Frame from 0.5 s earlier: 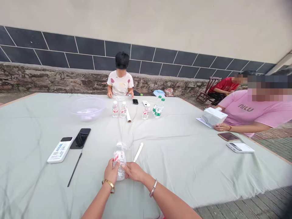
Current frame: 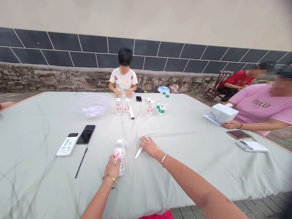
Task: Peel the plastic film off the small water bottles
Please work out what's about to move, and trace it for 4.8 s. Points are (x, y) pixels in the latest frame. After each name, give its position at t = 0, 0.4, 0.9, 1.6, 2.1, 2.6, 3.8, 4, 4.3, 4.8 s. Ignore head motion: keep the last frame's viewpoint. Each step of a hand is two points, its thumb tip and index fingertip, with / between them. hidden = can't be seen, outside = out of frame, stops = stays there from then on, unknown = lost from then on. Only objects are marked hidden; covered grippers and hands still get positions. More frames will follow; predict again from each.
small water bottle with red and white label: (120, 158) (120, 159) (121, 158) (121, 158) (120, 158) (116, 159) (109, 157) (113, 158) (129, 144) (133, 137)
clear plastic film: (121, 159) (121, 160) (122, 159) (122, 159) (122, 159) (124, 162) (121, 156) (116, 158) (113, 160) (105, 157)
white pen: (140, 150) (147, 156) (131, 144) (150, 150) stops
left hand: (118, 157)/(113, 155) (118, 157)/(115, 155) (120, 156)/(115, 155) (121, 156)/(116, 154) (117, 156)/(117, 157) (115, 158)/(112, 150) (102, 156)/(103, 162) (94, 156)/(96, 157) (91, 166)/(93, 167) (84, 165)/(85, 168)
right hand: (144, 147)/(142, 148) (154, 155)/(154, 158) (134, 144)/(130, 144) (152, 154)/(151, 149) (128, 152)/(127, 156) (134, 154)/(133, 158) (105, 160)/(114, 150) (112, 155)/(116, 149) (127, 151)/(129, 139) (131, 142)/(138, 133)

